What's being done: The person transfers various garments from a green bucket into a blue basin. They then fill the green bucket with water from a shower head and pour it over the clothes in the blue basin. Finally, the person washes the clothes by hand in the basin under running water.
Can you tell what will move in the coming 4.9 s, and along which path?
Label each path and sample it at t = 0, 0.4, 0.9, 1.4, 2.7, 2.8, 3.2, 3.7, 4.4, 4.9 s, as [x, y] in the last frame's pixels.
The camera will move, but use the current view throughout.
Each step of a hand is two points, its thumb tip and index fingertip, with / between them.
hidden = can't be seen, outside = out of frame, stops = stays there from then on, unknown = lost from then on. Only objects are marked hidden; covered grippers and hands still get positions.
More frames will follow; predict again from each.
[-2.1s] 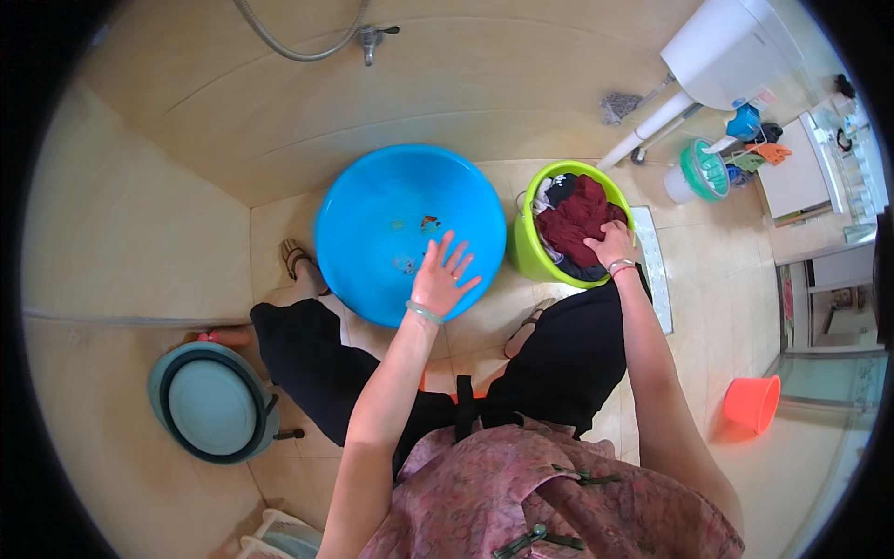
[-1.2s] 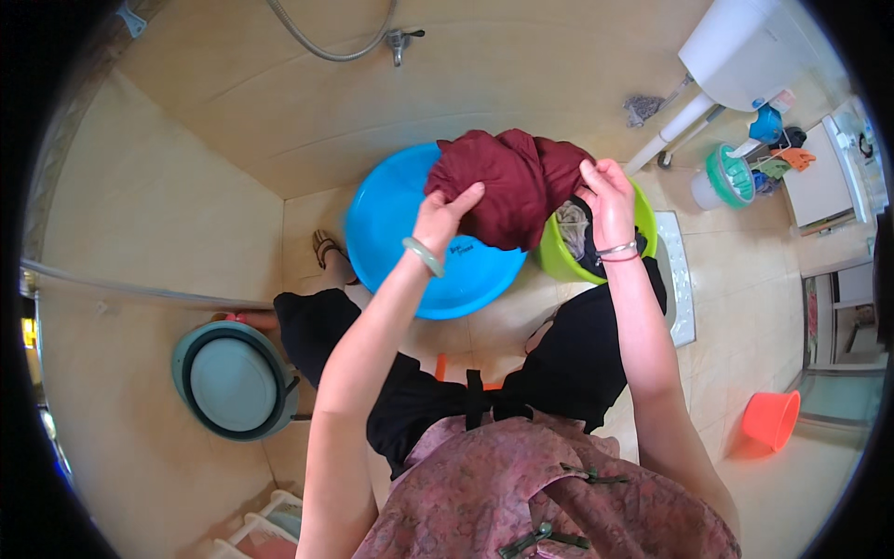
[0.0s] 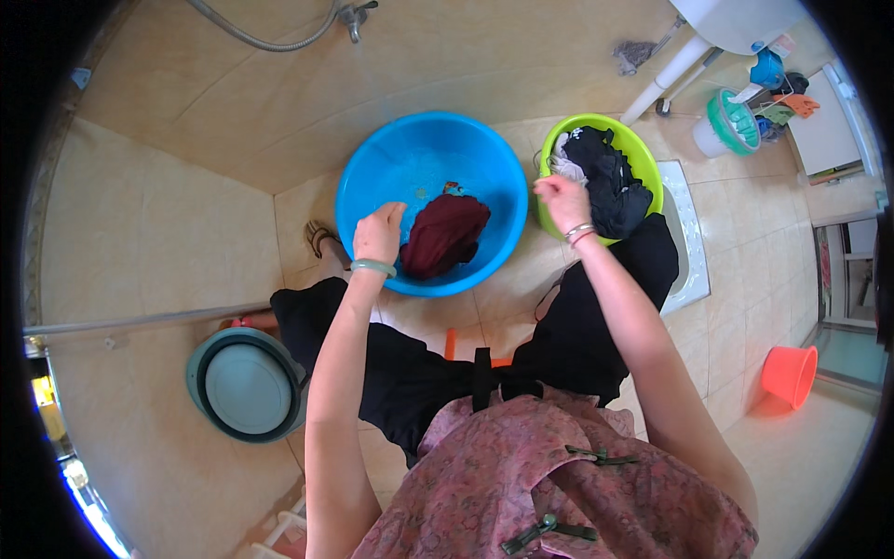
black garment with white lace: [617, 203] [617, 204] [632, 185] [590, 151] [389, 212] [390, 216] [408, 212] stops
dark garment with white tag: [592, 151] [592, 151] [592, 151] [592, 151] hidden hidden hidden [600, 153] [631, 132] [530, 147]
left hand: [402, 208]/[399, 209] [482, 185]/[496, 184] [556, 204]/[553, 192] [525, 161]/[522, 145] [365, 181]/[355, 172] [366, 184]/[360, 170] [460, 185]/[463, 177] [568, 196]/[569, 189] [580, 178]/[544, 140] [464, 130]/[470, 133]
right hand: [540, 185]/[538, 184] [610, 175]/[620, 174] [646, 167]/[646, 173] [620, 115]/[624, 120] [392, 184]/[388, 175] [393, 197]/[390, 179] [496, 187]/[484, 188] [600, 168]/[618, 163] [683, 107]/[670, 98] [617, 96]/[593, 85]

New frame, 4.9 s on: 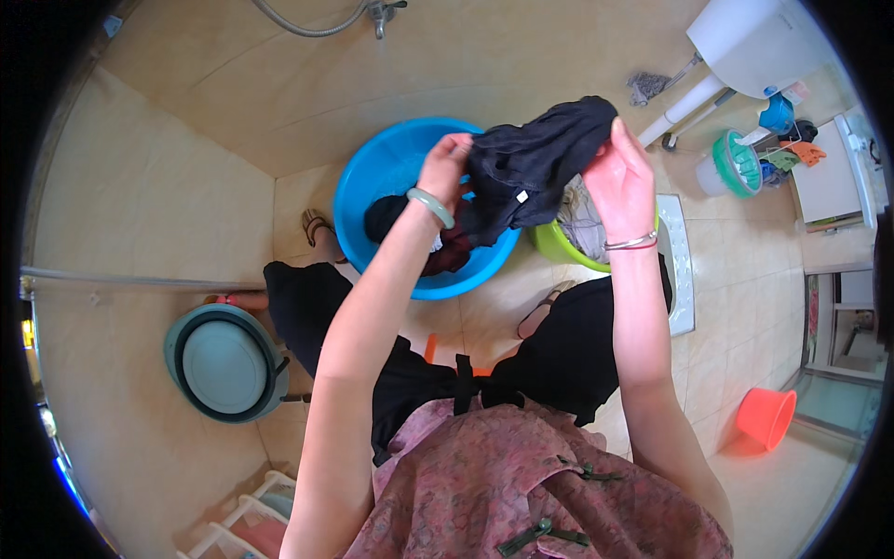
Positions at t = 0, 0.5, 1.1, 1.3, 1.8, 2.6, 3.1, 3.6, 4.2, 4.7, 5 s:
dark garment with white tag: [531, 161] [485, 172] [479, 193] stops
light grey garment: [581, 219] [581, 219] [585, 194] [586, 200] [616, 167] [437, 162] [411, 197] [436, 211] [426, 213] stops
black garment with white trim: hidden [626, 214] [626, 214] [626, 214] [626, 214] [626, 214] [626, 214] [626, 214] [613, 199] [617, 188] [661, 177]
left hand: [469, 138]/[475, 142] [461, 136]/[467, 129] [497, 191]/[500, 184] [502, 200]/[508, 194] [548, 186]/[545, 190] [390, 130]/[410, 122] [389, 168]/[381, 147] [417, 206]/[403, 194] [529, 217]/[526, 210] [536, 224]/[540, 220] [541, 191]/[554, 198]
right hand: [622, 122]/[600, 108] [500, 183]/[496, 179] [578, 228]/[596, 218] [597, 214]/[611, 208] [657, 169]/[665, 153] [496, 180]/[497, 161] [490, 224]/[489, 215] [501, 232]/[498, 229] [601, 206]/[614, 194] [643, 178]/[637, 187] [726, 166]/[712, 145]

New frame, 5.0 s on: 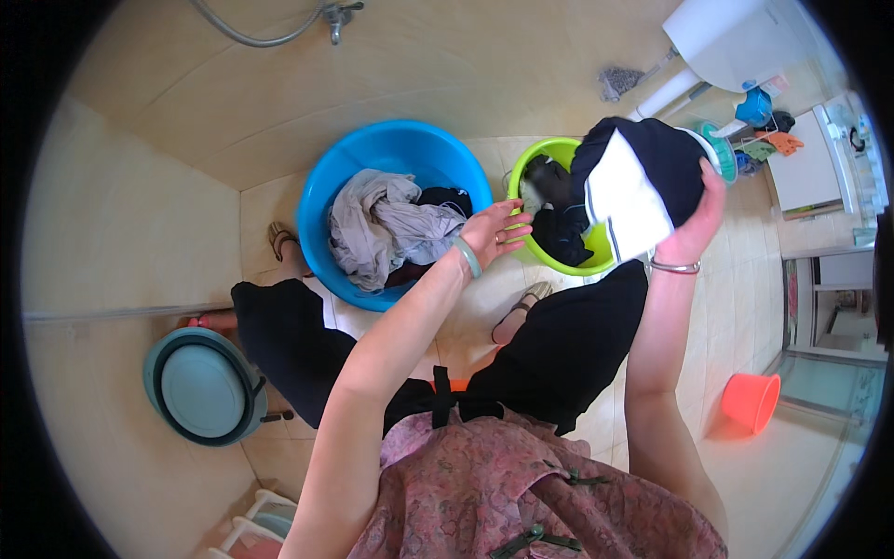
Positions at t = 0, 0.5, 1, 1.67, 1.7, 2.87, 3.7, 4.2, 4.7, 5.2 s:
black garment with white trim: [637, 182] [466, 204] [423, 181] stops
navy blue garment: [562, 233] [562, 233] [562, 233] [554, 230] [554, 231] [590, 173] [447, 158] [377, 169] [407, 242] [363, 233]
left hand: [511, 200]/[525, 205] [409, 174]/[411, 173] [376, 165]/[378, 155] [481, 228]/[485, 221] [482, 229]/[487, 222] [532, 202]/[527, 183] [395, 111]/[427, 112] [297, 135]/[300, 126] [380, 216]/[379, 202] [448, 216]/[450, 210]
right hand: [708, 173]/[693, 150] [513, 184]/[514, 175] [460, 198]/[461, 186] [555, 226]/[565, 220] [556, 228]/[567, 222] [735, 141]/[724, 117] [586, 122]/[583, 135] [490, 182]/[487, 187] [456, 224]/[453, 224] [559, 204]/[569, 193]

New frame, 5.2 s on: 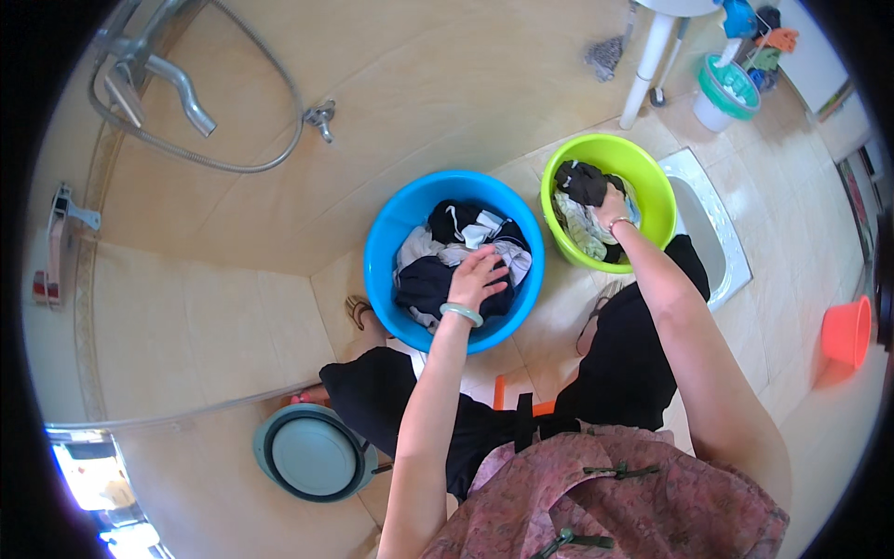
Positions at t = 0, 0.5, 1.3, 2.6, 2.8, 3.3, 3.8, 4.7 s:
dark brown garment with white stripe: [585, 183] [587, 184] [526, 223] [462, 251] [473, 275] [443, 249] [468, 249] [468, 249]
light blue and white garment: [615, 224] [615, 224] [615, 224] [615, 224] [615, 224] [615, 224] [615, 224] [611, 201]
left hand: [492, 255]/[494, 247] [514, 257]/[518, 252] [502, 241]/[502, 229] [467, 268]/[466, 273] [434, 250]/[439, 265] [376, 245]/[375, 255] [430, 244]/[432, 237] [525, 260]/[530, 257]
right hand: [600, 200]/[606, 185] [607, 205]/[614, 192] [565, 201]/[568, 209] [443, 234]/[445, 239] [488, 253]/[496, 239] [474, 209]/[481, 211] [510, 220]/[506, 221] [614, 197]/[619, 201]

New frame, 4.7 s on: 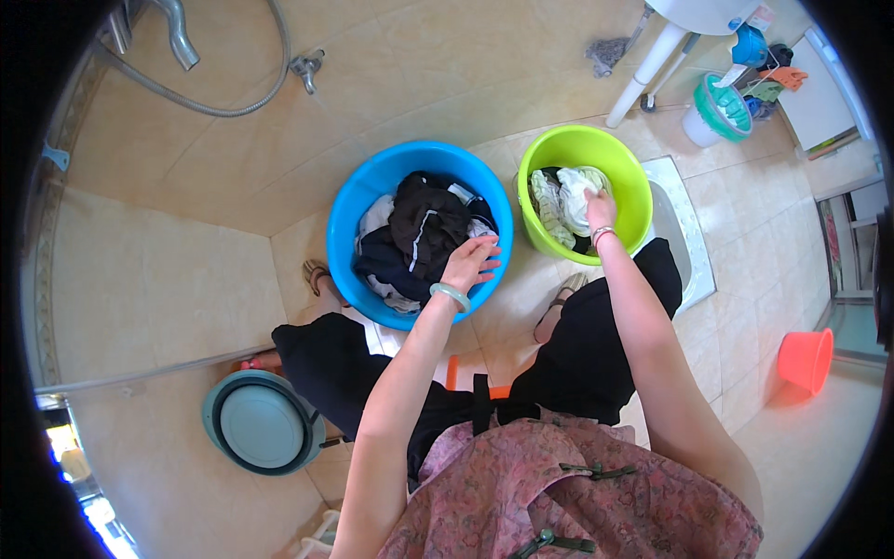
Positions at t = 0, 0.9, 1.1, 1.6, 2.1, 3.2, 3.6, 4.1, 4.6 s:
light blue and white garment: [581, 196] [515, 197] [428, 234] [371, 257] [336, 276] [366, 208] [379, 232] stops
left hand: [488, 242]/[494, 240] [428, 185]/[429, 146] [413, 175]/[414, 133] [312, 235]/[305, 209] [272, 190]/[265, 157] [367, 203]/[391, 192] [438, 253]/[438, 243] [488, 235]/[490, 225] [487, 240]/[492, 232]
right hand: [584, 192]/[589, 196] [645, 149]/[629, 145] [488, 193]/[494, 170] [507, 162]/[499, 160] [478, 159]/[482, 162] [418, 158]/[421, 166] [464, 237]/[465, 238] [544, 194]/[542, 194] [550, 202]/[557, 210]

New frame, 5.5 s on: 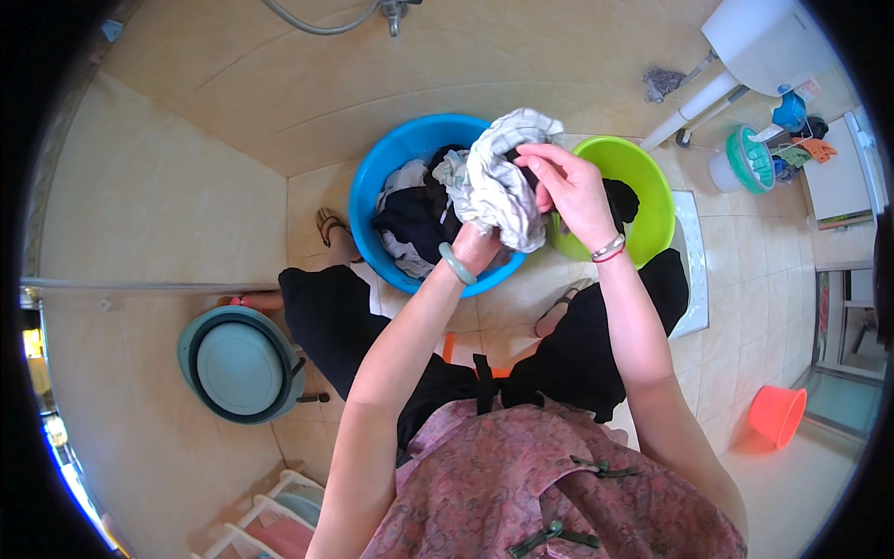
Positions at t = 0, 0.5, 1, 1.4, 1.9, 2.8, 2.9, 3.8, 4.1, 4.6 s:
white patterned garment: [506, 179] [450, 223] [441, 230] [470, 218] [457, 175] [475, 192] [461, 188] [410, 203] stops
plain black garment: [620, 203] [620, 203] [620, 203] [620, 203] [620, 203] [620, 203] [620, 203] [620, 203] [598, 202] [599, 201]
left hand: [498, 195]/[513, 178] [451, 192]/[474, 186] [437, 204]/[456, 198] [450, 215]/[459, 221] [403, 130]/[409, 133] [473, 214]/[463, 185] [448, 192]/[456, 182] [477, 217]/[472, 205] [505, 229]/[503, 223] [519, 242]/[521, 239]
right hand: [536, 164]/[525, 156] [498, 210]/[504, 208] [479, 214]/[485, 215] [504, 186]/[506, 184] [530, 179]/[531, 176] [512, 159]/[513, 143] [495, 170]/[503, 151] [578, 192]/[573, 188] [596, 216]/[614, 211] [587, 218]/[592, 221]

